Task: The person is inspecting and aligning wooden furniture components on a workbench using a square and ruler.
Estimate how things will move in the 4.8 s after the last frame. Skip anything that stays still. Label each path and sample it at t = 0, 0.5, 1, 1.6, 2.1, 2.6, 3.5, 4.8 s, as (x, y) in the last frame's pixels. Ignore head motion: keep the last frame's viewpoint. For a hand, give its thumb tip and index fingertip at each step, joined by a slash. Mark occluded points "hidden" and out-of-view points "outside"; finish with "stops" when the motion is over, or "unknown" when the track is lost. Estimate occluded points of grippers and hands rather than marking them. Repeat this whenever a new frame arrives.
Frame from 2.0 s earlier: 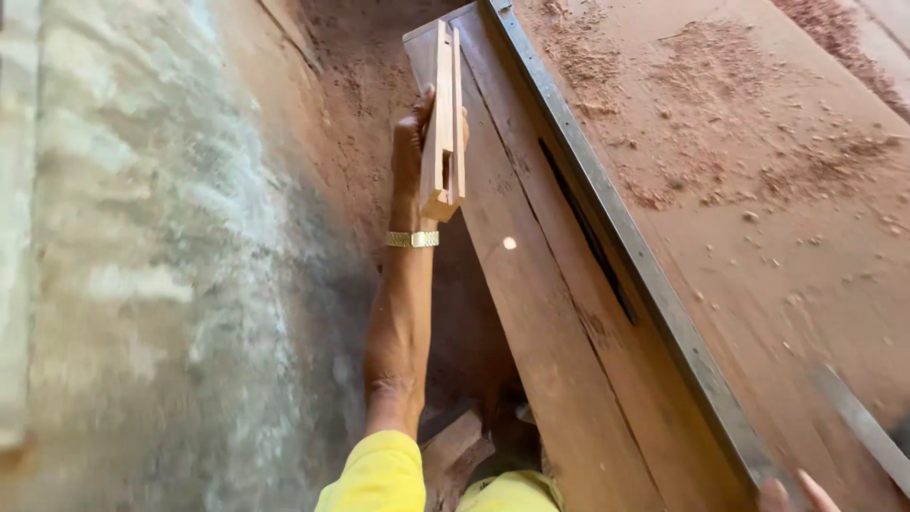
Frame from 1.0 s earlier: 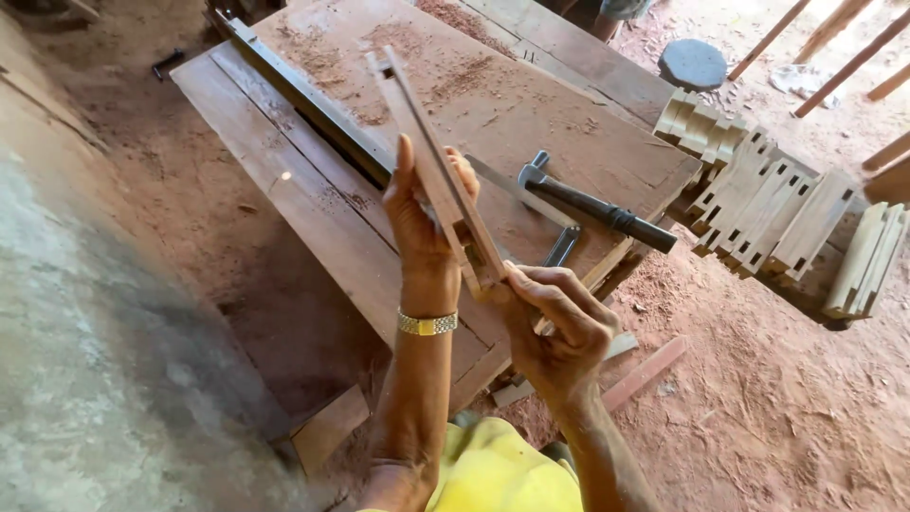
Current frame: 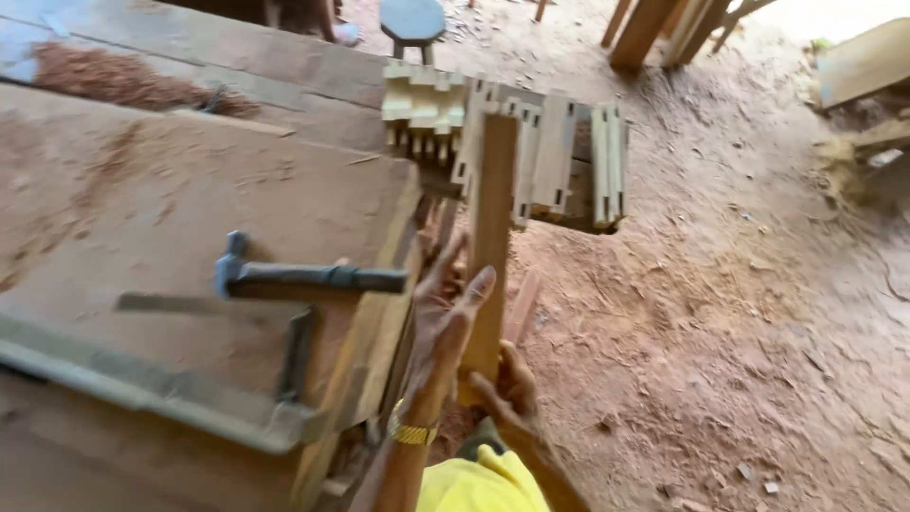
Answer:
grooved wooden rail with mortises: (489, 256) (593, 158) (586, 148) (586, 148) (586, 148) (586, 148) hidden hidden
pale wooden rail with mortises: (563, 156) (563, 156) (563, 156) (567, 138) (570, 187) (544, 322) outside outside
left hand: (491, 277)/(464, 231) (568, 205)/(544, 181) (541, 209)/(553, 189) (523, 251)/(517, 236) (520, 355)/(514, 334) (513, 388)/(511, 353) outside outside
right hand: (475, 380)/(476, 345) (591, 206)/(608, 202) (579, 205)/(583, 213) (560, 201)/(564, 211) (563, 236)/(557, 239) (538, 442)/(556, 400) outside outside

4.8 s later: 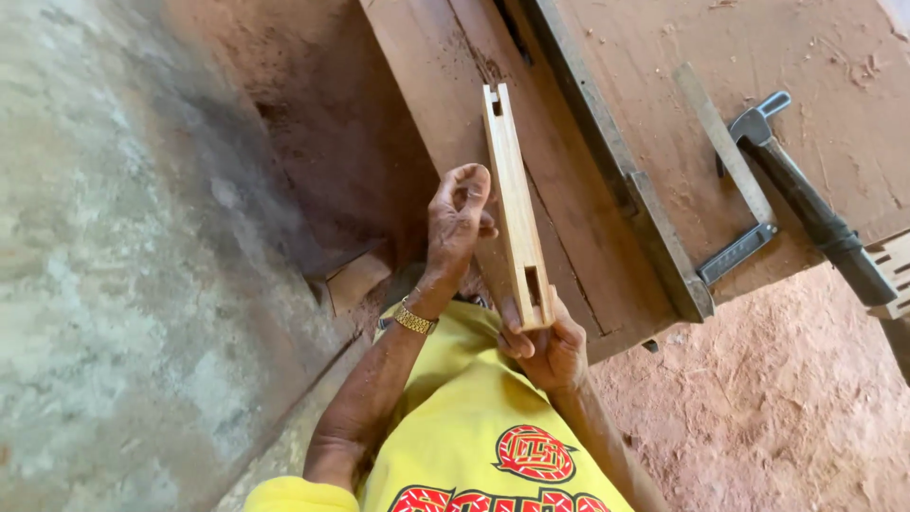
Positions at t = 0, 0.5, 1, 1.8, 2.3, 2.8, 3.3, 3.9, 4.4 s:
pale wooden rail with mortises: (516, 208) (513, 211) (516, 209) (516, 204) (522, 196) (561, 199) (562, 168) (544, 117) (529, 63)
left hand: (487, 172)/(481, 174) (503, 191)/(482, 174) (505, 190)/(485, 175) (507, 183)/(486, 170) (517, 199)/(498, 161) (544, 196)/(533, 160) (537, 165)/(516, 134) (542, 110)/(532, 105) (528, 64)/(517, 51)
right hand: (557, 296)/(531, 296) (555, 298)/(530, 295) (559, 296)/(531, 275) (559, 289)/(530, 267) (566, 269)/(533, 290) (608, 259)/(597, 231) (585, 242)/(599, 205) (591, 228)/(577, 189) (575, 175)/(567, 140)

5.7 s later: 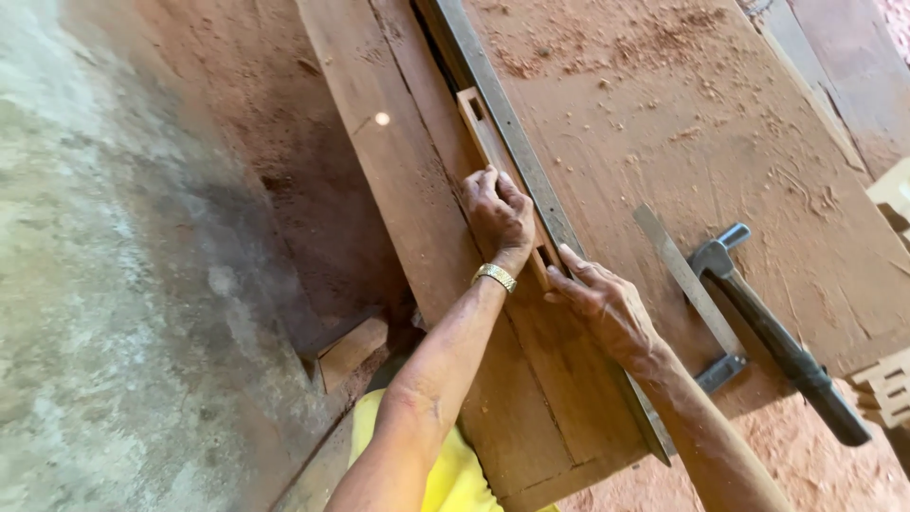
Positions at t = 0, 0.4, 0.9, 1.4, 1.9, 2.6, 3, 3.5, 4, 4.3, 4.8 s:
pale wooden rail with mortises: (508, 188) (502, 167) (496, 163) (491, 153) (483, 140) (475, 134) (474, 127) (475, 117) (473, 119) (470, 116) (459, 113)
left hand: (502, 178)/(499, 170) (499, 169)/(498, 162) (495, 161)/(493, 152) (489, 153)/(485, 142) (485, 142)/(479, 131) (475, 131)/(472, 122) (470, 122)/(468, 114) (468, 117)/(468, 109) (468, 114)/(469, 110) (466, 114)/(469, 113) (458, 106)/(459, 104)
right hand: (555, 289)/(559, 259) (536, 279)/(530, 245) (534, 280)/(524, 248) (530, 265)/(519, 238) (524, 252)/(516, 225) (523, 231)/(524, 188) (527, 215)/(519, 208) (521, 217)/(510, 170) (526, 208)/(510, 184) (511, 185)/(511, 183) (499, 179)/(497, 171)

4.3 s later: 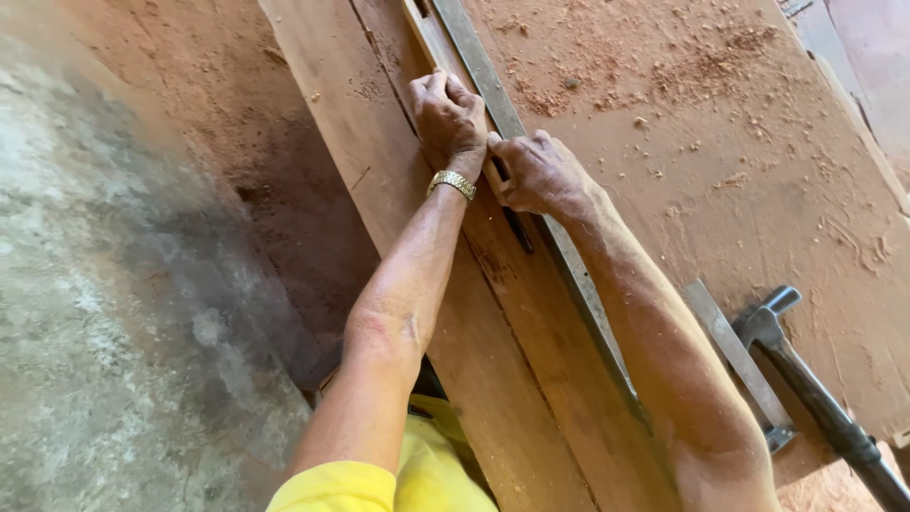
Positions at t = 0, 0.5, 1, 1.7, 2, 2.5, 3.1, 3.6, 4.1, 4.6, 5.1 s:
pale wooden rail with mortises: (455, 88) (443, 84) (438, 79) (433, 67) (430, 53) outside outside (480, 165) outside outside outside
left hand: (451, 85)/(455, 83) (443, 75)/(444, 72) (432, 66)/(434, 63) (421, 49)/(423, 49) (421, 46)/(424, 46) outside outside (437, 166)/(447, 150) outside outside outside
right hand: (501, 170)/(501, 167) (489, 161)/(487, 151) (483, 157)/(484, 148) (475, 143)/(482, 139) (472, 135)/(479, 128) (828, 368)/(854, 342) (689, 483)/(711, 447) outside outside outside outside

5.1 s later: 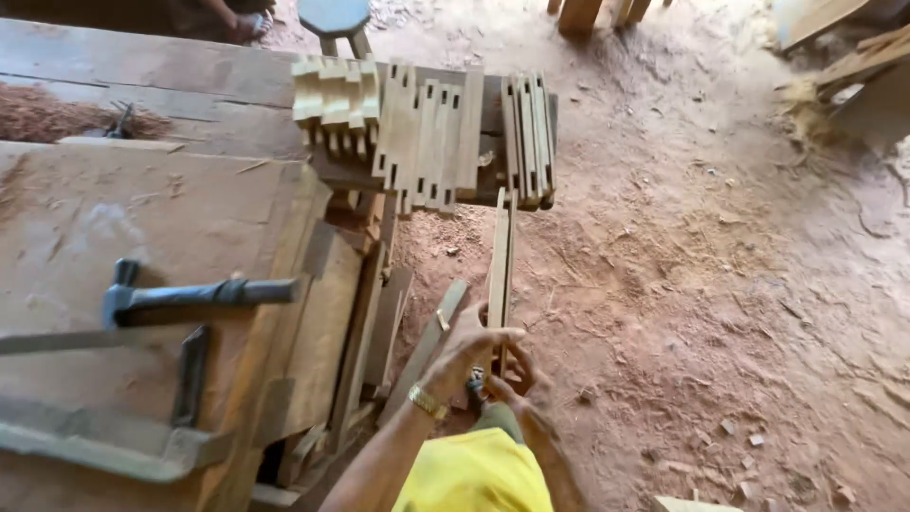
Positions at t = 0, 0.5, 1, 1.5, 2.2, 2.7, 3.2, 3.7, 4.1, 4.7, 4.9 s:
pale wooden rail with mortises: (500, 292) (512, 152) (505, 144) (505, 144) (505, 144) hidden hidden hidden hidden hidden hidden
orange-brown wooden rail with mortises: (469, 131) (469, 131) (483, 137) (458, 243) (415, 369) outside outside outside outside outside outside
left hand: (518, 337)/(506, 319) (491, 195)/(467, 192) (487, 179)/(479, 187) (472, 328)/(468, 314) (439, 496)/(443, 481) outside outside outside outside outside outside
right hand: (486, 387)/(498, 344) (508, 212)/(518, 207) (523, 199)/(516, 213) (512, 215)/(511, 221) (441, 408)/(412, 381) outside outside outside outside outside outside

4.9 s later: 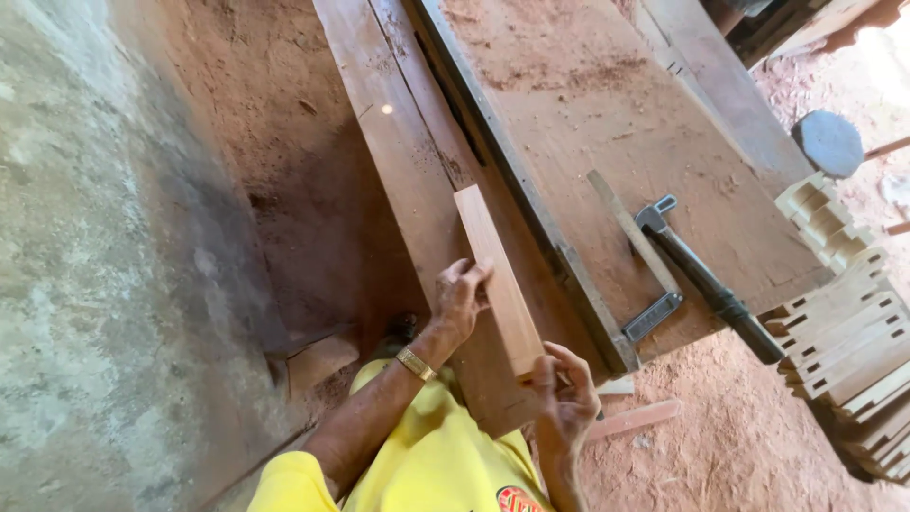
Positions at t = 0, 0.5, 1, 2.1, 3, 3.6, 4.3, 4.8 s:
orange-brown wooden rail with mortises: (499, 282) (533, 270) (518, 222) (505, 169) (507, 162) stops
left hand: (485, 264)/(486, 260) (545, 263)/(517, 252) (525, 229)/(510, 215) (505, 173)/(496, 164) (503, 163)/(492, 155) (502, 163)/(490, 155) (499, 158)/(486, 151) (496, 157)/(485, 150)
right hand: (537, 364)/(549, 350) (572, 368)/(586, 342) (555, 319)/(541, 282) (530, 247)/(529, 225) (536, 231)/(537, 201) (544, 225)/(546, 207) (538, 223)/(543, 202) (538, 219)/(534, 197)

